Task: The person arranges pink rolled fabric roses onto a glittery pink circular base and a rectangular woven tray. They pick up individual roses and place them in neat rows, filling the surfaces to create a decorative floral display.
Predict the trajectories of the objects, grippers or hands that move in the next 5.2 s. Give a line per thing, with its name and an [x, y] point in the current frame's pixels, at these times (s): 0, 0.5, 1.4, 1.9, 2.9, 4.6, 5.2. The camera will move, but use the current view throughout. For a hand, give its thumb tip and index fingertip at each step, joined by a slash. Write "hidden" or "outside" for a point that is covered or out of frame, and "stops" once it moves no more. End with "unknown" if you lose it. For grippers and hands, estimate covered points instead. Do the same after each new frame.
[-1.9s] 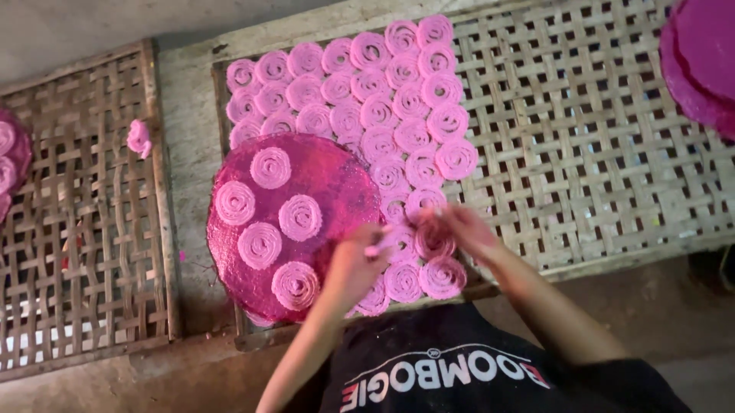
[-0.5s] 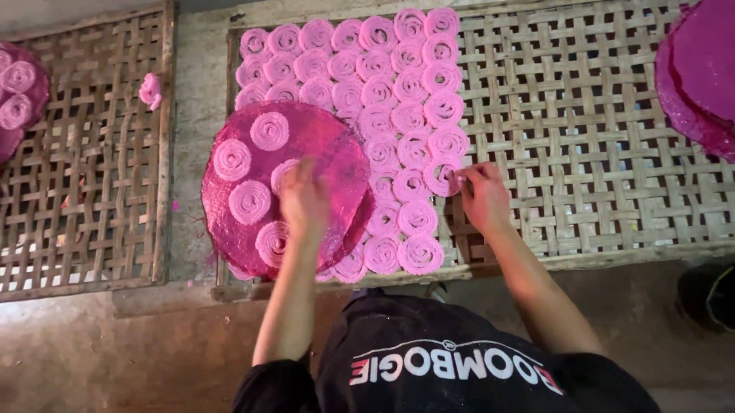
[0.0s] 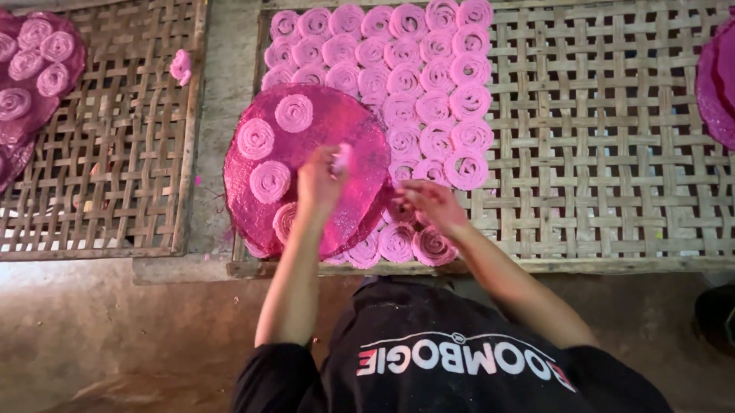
pink rolled rose: [341, 159] [454, 204] [446, 189] stops
pink rolled rose: [288, 221] [291, 224] [455, 236] [446, 231] [454, 221] stops
pink rolled rose: [294, 112] [294, 112] [294, 112] [294, 112] [369, 120] outside outside
pink rolled rose: [255, 138] [255, 138] [255, 138] [255, 138] [255, 138] outside outside
pink rolled rose: [270, 181] [270, 181] [270, 181] [270, 181] [270, 181] [254, 157] [258, 165]
left hand: [345, 168]/[336, 150] [280, 226]/[264, 202] [395, 229]/[392, 210] [388, 236]/[383, 219] [369, 114]/[363, 92] [267, 129]/[251, 121] [251, 160]/[244, 166]
right hand: [411, 191]/[402, 185] [462, 203]/[458, 191] [467, 241]/[463, 227] [458, 234]/[455, 209] [414, 108]/[398, 112] outside outside

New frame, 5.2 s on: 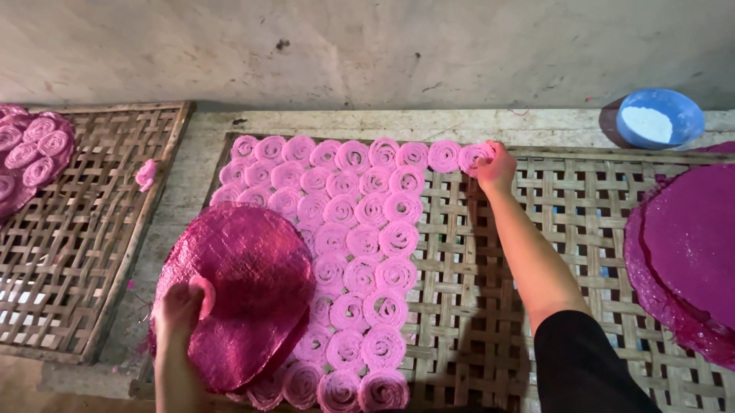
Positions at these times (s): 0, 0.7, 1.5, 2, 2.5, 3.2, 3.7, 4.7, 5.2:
pink rolled rose: [202, 296] [442, 184] stops
glittery pink round sheet: [234, 295] [234, 295] [283, 270] [448, 275] [695, 282] stops
pink rolled rose: hidden hidden hidden [289, 243] [273, 252] [462, 199] [473, 182] [472, 194] [472, 194]
pink rolled rose: hidden hidden hidden [246, 220] [246, 220] [239, 227] [247, 228] [433, 210] [442, 207]
left hand: [201, 288]/[195, 291] [335, 250]/[324, 234] [333, 283]/[324, 288] [293, 254]/[287, 236] [271, 250]/[263, 243] [266, 230]/[246, 216] [237, 236]/[227, 225] [309, 248]/[305, 237] [261, 265]/[258, 256]
right hand: [483, 157]/[491, 140] [447, 182]/[443, 180] [385, 234]/[374, 219] unknown

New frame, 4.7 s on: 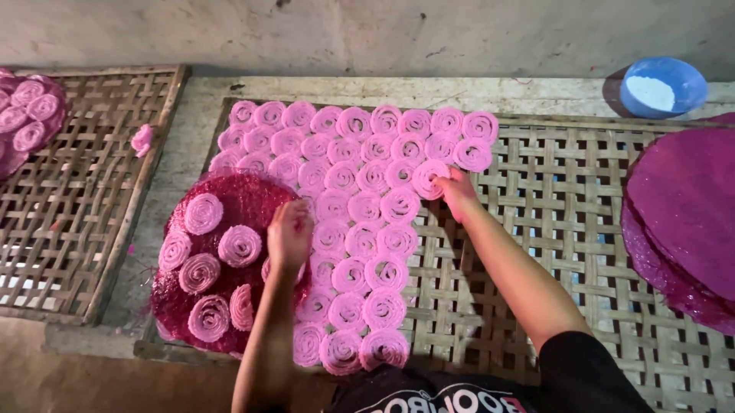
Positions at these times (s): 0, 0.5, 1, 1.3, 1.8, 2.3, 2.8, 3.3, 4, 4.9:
pink rolled rose: [203, 213] [203, 213] [202, 218] [221, 200] [446, 188] [470, 177] [466, 185] stops
pink rolled rose: [240, 245] [240, 245] [240, 245] [240, 245] [240, 245] [242, 244] [380, 248] [427, 203] [427, 210] [426, 210]
left hand: [310, 215]/[306, 205] [262, 235]/[258, 226] [195, 226]/[181, 223] [231, 206]/[225, 201] [256, 227]/[238, 212] [233, 244]/[221, 237] [361, 259]/[349, 236] [281, 267]/[267, 251] [276, 265]/[261, 250] [278, 265]/[275, 262]
right hand: [435, 178]/[432, 170] [444, 177]/[447, 158] [411, 202]/[416, 178] [368, 223]/[365, 206] [456, 179]/[453, 173] [475, 174]/[481, 160] [397, 229]/[382, 234] [436, 206]/[432, 196] [439, 216]/[441, 183] [429, 215]/[430, 210]

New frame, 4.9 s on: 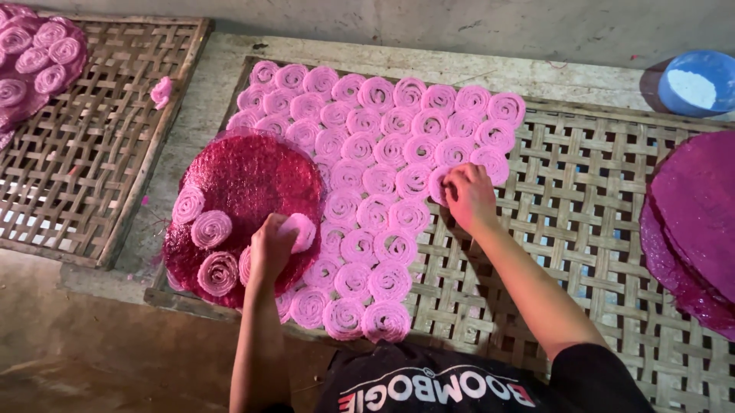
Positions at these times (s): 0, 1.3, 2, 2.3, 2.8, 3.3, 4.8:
pink rolled rose: [297, 233] [481, 188] [484, 198] stops
pink rolled rose: [246, 265] [254, 263] [332, 287] [428, 242] [449, 217] [419, 228] [443, 224]
pink rolled rose: [188, 204] [188, 204] [188, 204] [188, 204] [188, 204] [194, 211] [484, 239]
left hand: [292, 228]/[289, 226] [256, 253]/[250, 244] [325, 272]/[331, 262] [334, 283]/[338, 260] [303, 286]/[303, 267] [194, 221]/[180, 229] [213, 234]/[204, 222]
right hand: [447, 191]/[449, 185] [481, 190]/[492, 170] [351, 273]/[338, 266] [433, 242]/[431, 239] [457, 215]/[465, 205] [419, 236]/[432, 216] [496, 235]/[501, 227]

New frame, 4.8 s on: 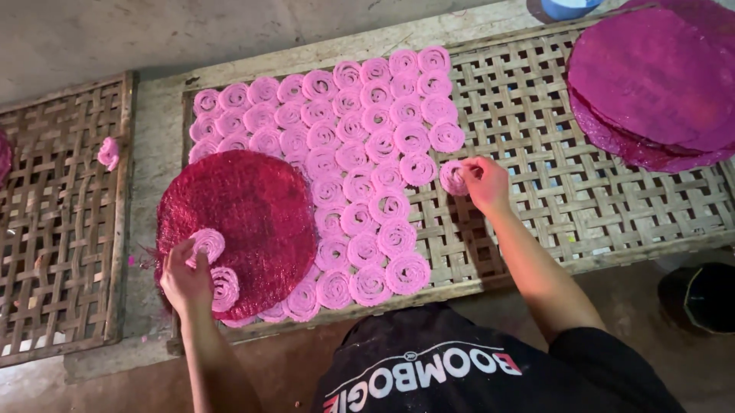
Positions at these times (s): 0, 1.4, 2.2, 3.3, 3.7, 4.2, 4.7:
pink rolled rose: [456, 177] [444, 167] [435, 179] stops
pink rolled rose: [206, 245] [204, 248] [427, 202] [415, 210] stops
pink rolled rose: [222, 288] [222, 288] [222, 288] [391, 259] [432, 238] [430, 237] [434, 233]
left hand: [202, 250]/[189, 242] [204, 249]/[193, 243] [289, 259]/[274, 244] [366, 278]/[358, 253] [361, 275]/[357, 258] [339, 273]/[332, 255] [294, 262]/[287, 248]
right hand: [465, 170]/[467, 163] [455, 160]/[453, 149] [428, 201]/[425, 191] [410, 239]/[391, 242] [441, 232]/[434, 218] [437, 236]/[434, 217] [409, 249]/[404, 238]

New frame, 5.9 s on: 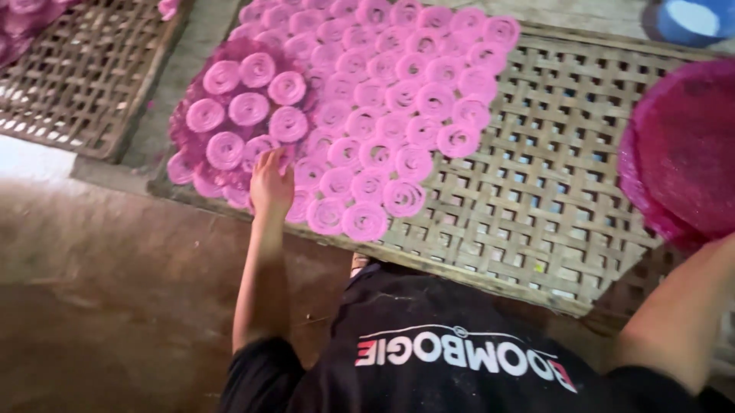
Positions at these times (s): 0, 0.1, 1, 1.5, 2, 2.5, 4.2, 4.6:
glittery pink round sheet: [603, 166] [636, 170] stops
pink rolled rose: [262, 153] [271, 155] [311, 191] [384, 242] [385, 241] [378, 239] [398, 244] [398, 244]
pink rolled rose: [288, 124] [288, 124] [288, 124] [288, 124] [288, 124] [288, 124] [461, 181] [457, 182]
left hand: [290, 169]/[281, 150] [283, 164]/[271, 143] [294, 191]/[289, 177] [353, 218]/[372, 219] [364, 243]/[365, 222] [347, 249]/[353, 243] [250, 140]/[234, 127] [216, 159]/[201, 143]

